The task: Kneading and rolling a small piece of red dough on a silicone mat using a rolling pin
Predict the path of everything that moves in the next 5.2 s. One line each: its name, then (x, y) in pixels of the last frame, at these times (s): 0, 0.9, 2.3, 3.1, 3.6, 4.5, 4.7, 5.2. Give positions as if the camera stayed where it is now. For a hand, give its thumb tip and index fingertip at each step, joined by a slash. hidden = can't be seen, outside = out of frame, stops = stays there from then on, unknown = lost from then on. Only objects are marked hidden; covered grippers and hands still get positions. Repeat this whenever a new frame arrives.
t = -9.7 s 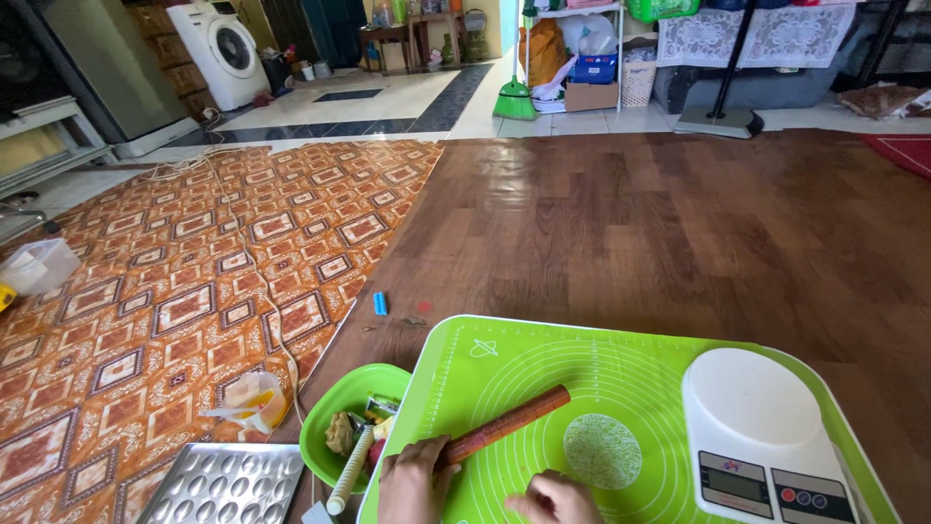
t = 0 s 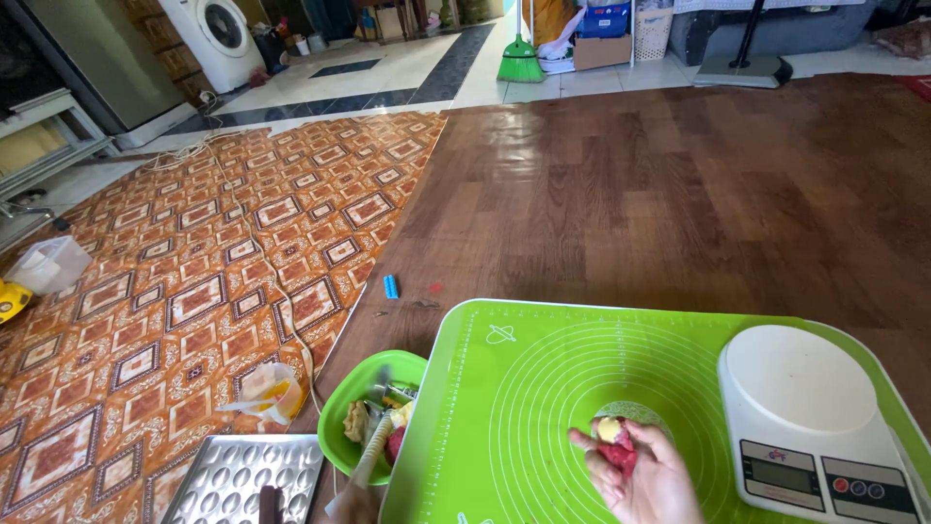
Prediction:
piece of red dough: (617, 451) (565, 469) (574, 455) (571, 453) (567, 452) (559, 438) (558, 440) (578, 443)
small ball of pale yellow filling: (608, 429) (578, 456) hidden hidden hidden hidden hidden hidden
left hand: (352, 466)/(354, 434) (439, 457)/(450, 446) (572, 448)/(585, 436) (556, 432)/(585, 438) (559, 446)/(571, 430) (560, 446)/(571, 416) (561, 453)/(556, 402) (575, 459)/(592, 437)
right hand: (630, 427)/(603, 430) (578, 467)/(555, 438) (576, 453)/(557, 428) (574, 455)/(561, 425) (569, 479)/(553, 420) (578, 464)/(565, 409) (580, 457)/(564, 419) (589, 445)/(578, 433)

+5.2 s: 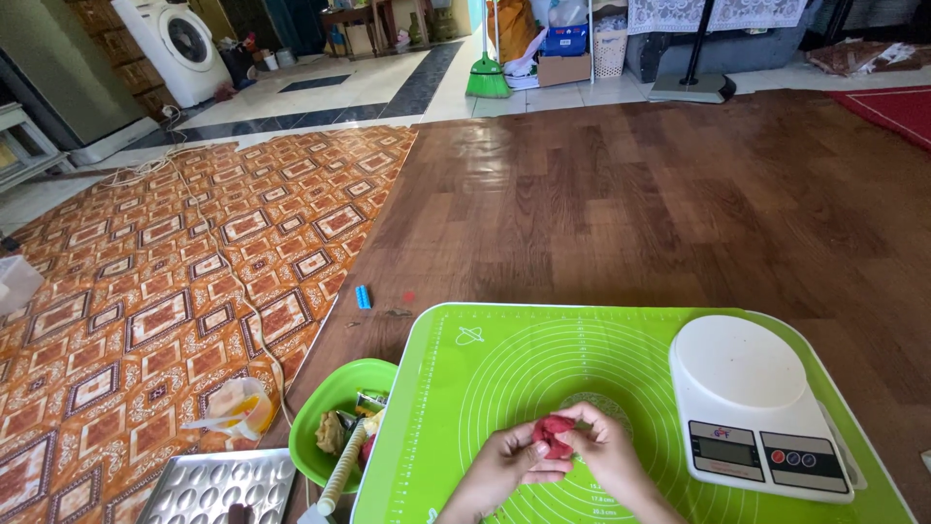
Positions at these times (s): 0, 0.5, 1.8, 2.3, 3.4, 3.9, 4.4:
piece of red dough: (551, 437) (539, 426) (540, 445) (541, 454) (534, 439) (543, 452) (542, 447)
left hand: (548, 450)/(564, 429) (530, 427)/(546, 409) (532, 440)/(551, 435) (540, 450)/(559, 435) (539, 437)/(550, 425) (545, 453)/(567, 431) (547, 451)/(567, 433)
right hand: (562, 438)/(551, 428) (554, 444)/(542, 398) (546, 464)/(532, 420) (548, 451)/(543, 447) (551, 444)/(544, 411) (548, 458)/(541, 412) (541, 456)/(536, 440)

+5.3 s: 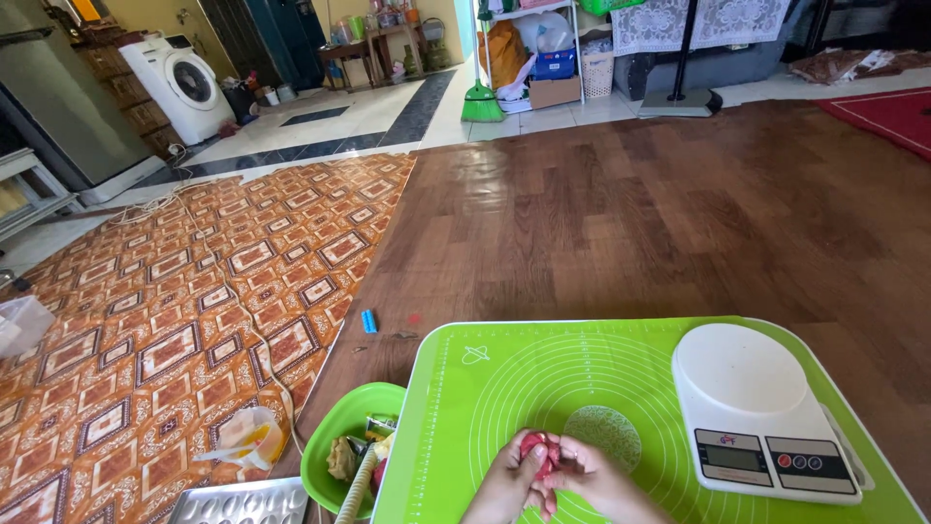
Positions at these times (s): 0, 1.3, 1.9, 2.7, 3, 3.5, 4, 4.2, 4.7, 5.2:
piece of red dough: (540, 454) (551, 475) (548, 467) (551, 473) (554, 483) (555, 459) (548, 468) (551, 462) (554, 470) (554, 469)
left hand: (546, 448)/(557, 448) (554, 473)/(572, 465) (563, 476)/(582, 454) (568, 505)/(588, 443) (562, 471)/(586, 447) (551, 458)/(565, 421) (555, 477)/(573, 429) (558, 473)/(569, 428) (550, 454)/(549, 406) (552, 480)/(569, 423)
right hand: (543, 481)/(529, 443) (555, 476)/(536, 457) (558, 465)/(552, 463) (553, 475)/(534, 462) (548, 463)/(542, 464) (549, 466)/(533, 445) (547, 480)/(534, 462) (551, 467)/(535, 449) (555, 455)/(524, 446) (551, 477)/(537, 455)

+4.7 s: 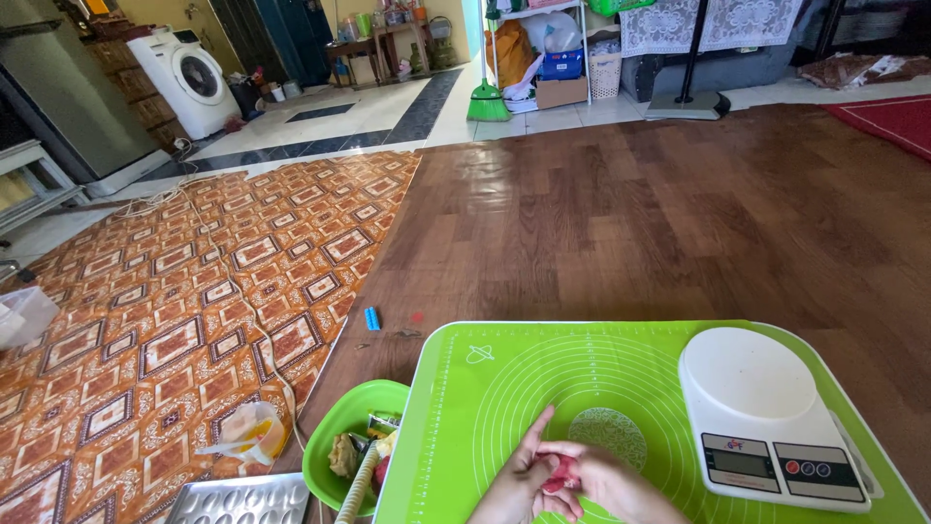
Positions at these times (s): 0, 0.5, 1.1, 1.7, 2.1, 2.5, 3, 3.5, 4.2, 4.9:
piece of red dough: (559, 473) (558, 471) (546, 463) (560, 459) (549, 461) (538, 456) (543, 466) (552, 461) (545, 473) (547, 472)
left hand: (555, 457)/(554, 408) (556, 482)/(574, 425) (532, 437)/(549, 415) (549, 452)/(562, 427) (553, 457)/(537, 414) (549, 458)/(531, 410) (546, 468)/(538, 397) (558, 459)/(540, 404) (542, 455)/(534, 403) (554, 455)/(510, 400)
right hand: (560, 457)/(528, 447) (555, 479)/(540, 457) (548, 492)/(533, 432) (551, 474)/(538, 452) (546, 479)/(536, 438) (548, 479)/(535, 440) (559, 470)/(538, 436) (550, 467)/(538, 454) (553, 479)/(541, 453) (541, 466)/(530, 451)

